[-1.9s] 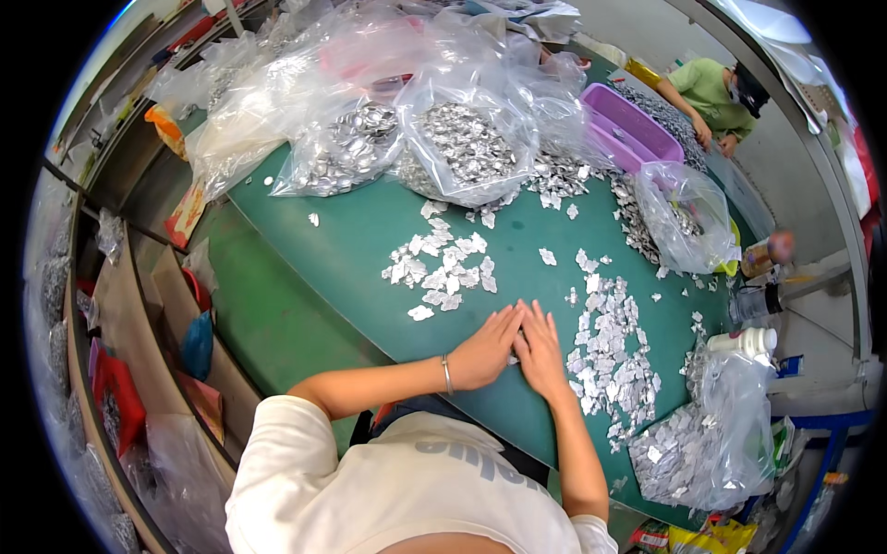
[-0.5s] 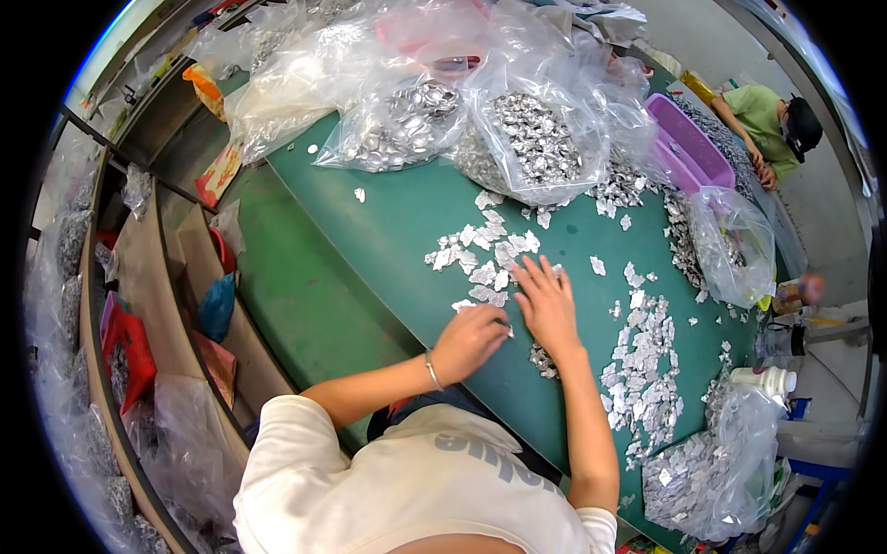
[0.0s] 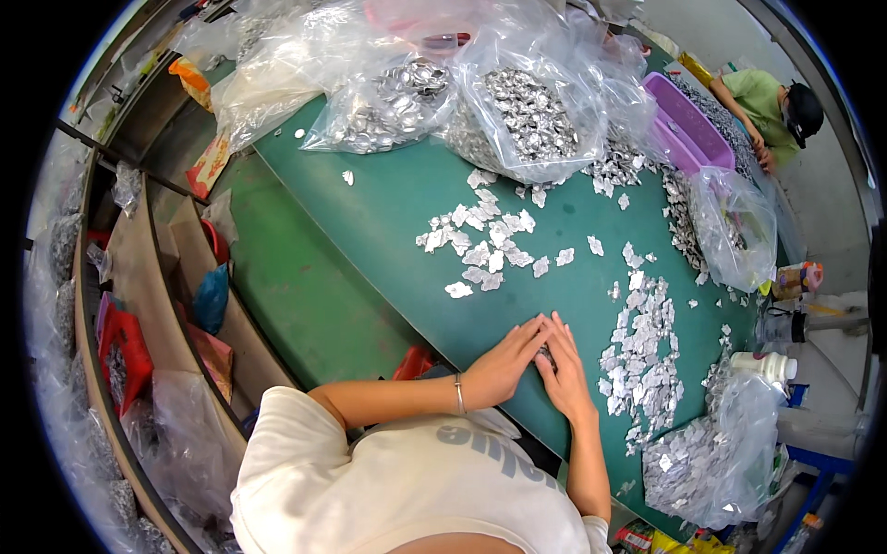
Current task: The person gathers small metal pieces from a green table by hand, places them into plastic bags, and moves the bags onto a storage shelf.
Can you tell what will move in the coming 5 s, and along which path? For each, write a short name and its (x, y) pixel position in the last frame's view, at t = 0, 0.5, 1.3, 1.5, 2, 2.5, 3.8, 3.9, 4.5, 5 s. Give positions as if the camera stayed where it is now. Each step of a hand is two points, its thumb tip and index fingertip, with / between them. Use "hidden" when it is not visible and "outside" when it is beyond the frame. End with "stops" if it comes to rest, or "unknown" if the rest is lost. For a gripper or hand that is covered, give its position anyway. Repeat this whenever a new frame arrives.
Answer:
handful of small silver metal pieces: (545, 356) (532, 362) (466, 400) (429, 387) (486, 73) hidden hidden hidden hidden hidden
handful of small silver metal pieces: hidden hidden hidden hidden hidden hidden hidden (596, 393) (591, 372) (586, 354)
left hand: (517, 358)/(545, 323) (454, 413)/(463, 422) (485, 384)/(488, 392) (452, 369)/(452, 383) (474, 41)/(487, 41) (590, 319)/(614, 307) (572, 368)/(606, 370) (566, 346)/(601, 344) (582, 378)/(601, 382) (587, 353)/(598, 354)
right hand: (538, 352)/(541, 322) (512, 373)/(520, 337) (481, 417)/(475, 402) (536, 390)/(545, 369) (541, 387)/(551, 367) (626, 386)/(657, 386) (572, 403)/(604, 387) (592, 410)/(614, 395) (605, 401)/(634, 399) (565, 401)/(599, 390)

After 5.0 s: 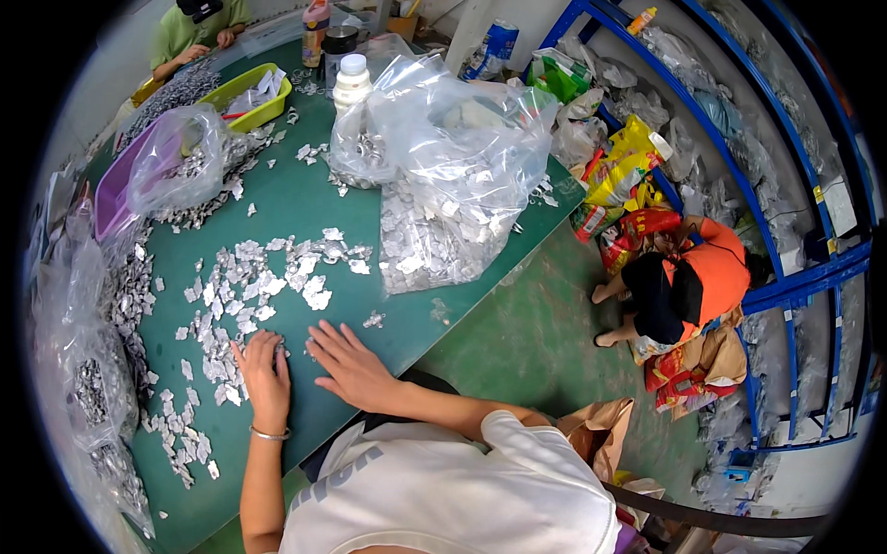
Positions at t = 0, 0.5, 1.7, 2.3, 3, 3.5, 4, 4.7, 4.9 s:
handful of small silver metal pieces: (279, 352) (325, 362) (313, 364) (326, 358) (346, 359) (345, 362) (343, 364) (340, 366) (331, 370)
left hand: (277, 352)/(278, 340) (319, 362)/(324, 348) (314, 380)/(312, 354) (280, 372)/(277, 346) (351, 390)/(361, 353) (348, 396)/(363, 368) (351, 381)/(356, 361) (339, 383)/(344, 365) (324, 380)/(323, 360)
right hand: (321, 382)/(315, 342) (345, 366)/(345, 326) (336, 363)/(330, 337) (363, 352)/(355, 317) (343, 276)/(339, 251) (353, 287)/(350, 260) (345, 297)/(350, 268) (336, 296)/(338, 285) (331, 346)/(326, 332)

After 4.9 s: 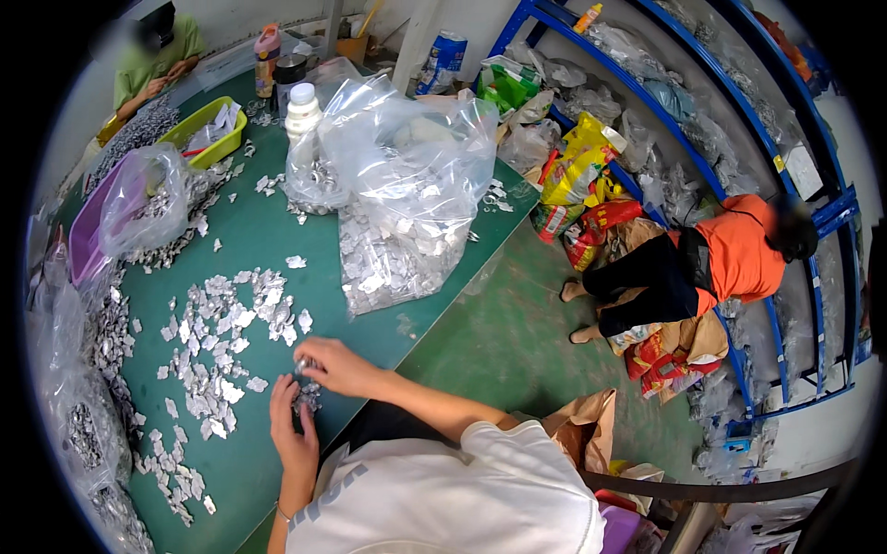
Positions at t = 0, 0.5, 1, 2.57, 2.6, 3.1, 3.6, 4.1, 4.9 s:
handful of small silver metal pieces: (308, 395) (304, 388) (307, 400) (328, 440) (327, 439) (328, 435) (309, 424) (307, 423) (305, 432)
left hand: (303, 406)/(299, 385) (307, 400)/(284, 370) (340, 441)/(364, 429) (303, 423)/(324, 408) (301, 422)/(323, 407) (293, 418)/(315, 406) (276, 414)/(299, 382) (277, 413)/(296, 382) (284, 408)/(301, 410)
right hand: (305, 372)/(298, 358) (306, 370)/(298, 359) (314, 403)/(290, 388) (338, 445)/(314, 426) (337, 444)/(314, 427) (326, 433)/(306, 425) (329, 420)/(309, 413) (320, 426)/(308, 422) (325, 297)/(317, 277)

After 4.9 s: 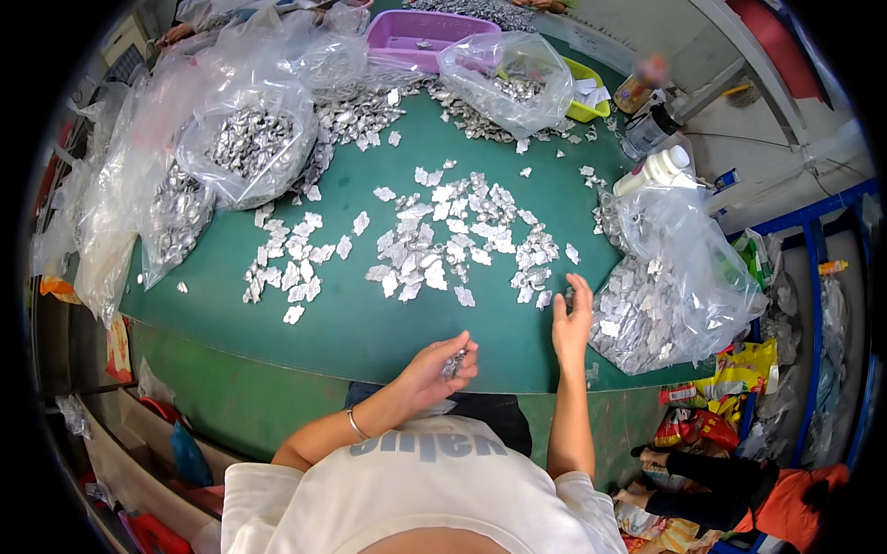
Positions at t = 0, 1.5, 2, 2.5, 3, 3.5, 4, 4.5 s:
handful of small silver metal pieces: (453, 363) (456, 315) (406, 299) (442, 267) hidden hidden hidden hidden
left hand: (463, 332)/(472, 348) (446, 282)/(490, 279) (402, 273)/(420, 273) (445, 233)/(458, 240) (482, 83)/(483, 64) (417, 265)/(433, 239) (397, 297)/(407, 269) (447, 318)/(459, 282)
right hand: (559, 296)/(568, 278) (473, 323)/(477, 297) (496, 312)/(493, 295) (486, 324)/(485, 305) (481, 303)/(493, 280) (414, 302)/(428, 263) (487, 325)/(493, 301) (556, 288)/(564, 276)

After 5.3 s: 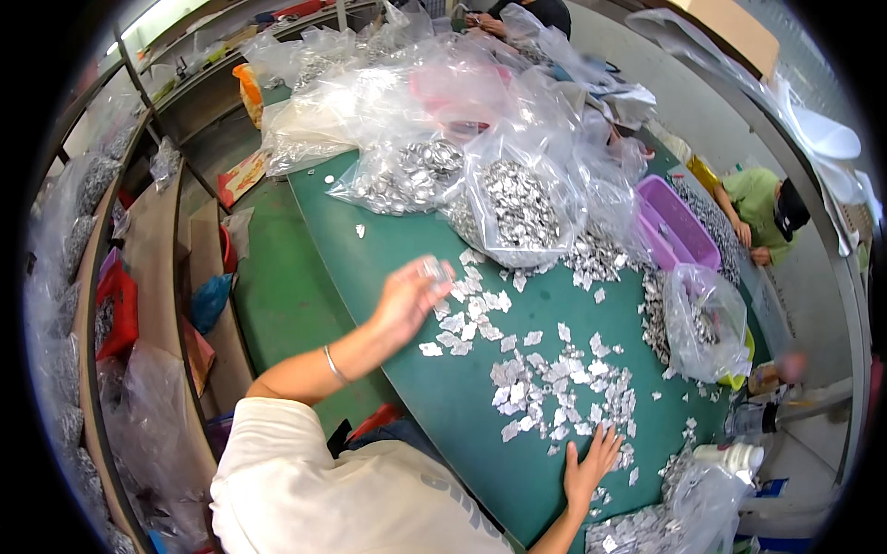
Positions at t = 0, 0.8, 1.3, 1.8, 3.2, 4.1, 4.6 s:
left hand: (432, 276)/(439, 259) (534, 347)/(564, 335) (573, 378)/(594, 373) (528, 405)/(558, 402) (519, 423)/(539, 419) (515, 494)/(540, 494) (537, 494)/(569, 493)
right hand: (569, 446)/(601, 426) (607, 434)/(628, 424) (570, 391)/(600, 378) (519, 437)/(540, 424) (545, 491)/(557, 486) (572, 510)/(592, 498) (543, 521)/(564, 507)

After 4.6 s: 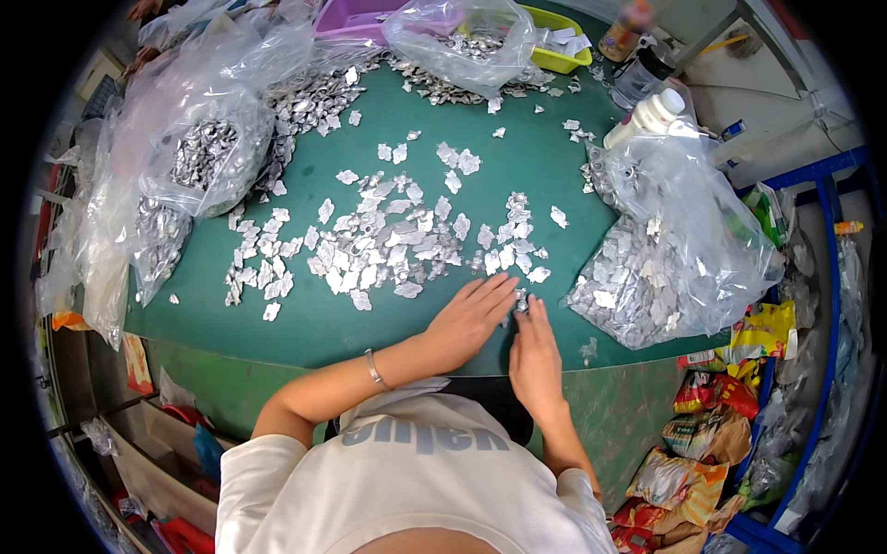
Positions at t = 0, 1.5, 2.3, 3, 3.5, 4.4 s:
small cluster of silver metal pieces: (518, 301) (475, 325) (485, 328) (472, 323) (475, 324) (460, 329)
left hand: (487, 321)/(514, 293) (455, 319)/(468, 302) (428, 281)/(425, 270) (408, 290)/(405, 269) (418, 303)/(426, 287) (378, 273)/(368, 251)
right hand: (523, 338)/(526, 308) (480, 310)/(479, 277) (474, 245)/(477, 238) (475, 309)/(474, 298) (451, 230)/(450, 214) (451, 342)/(447, 307)

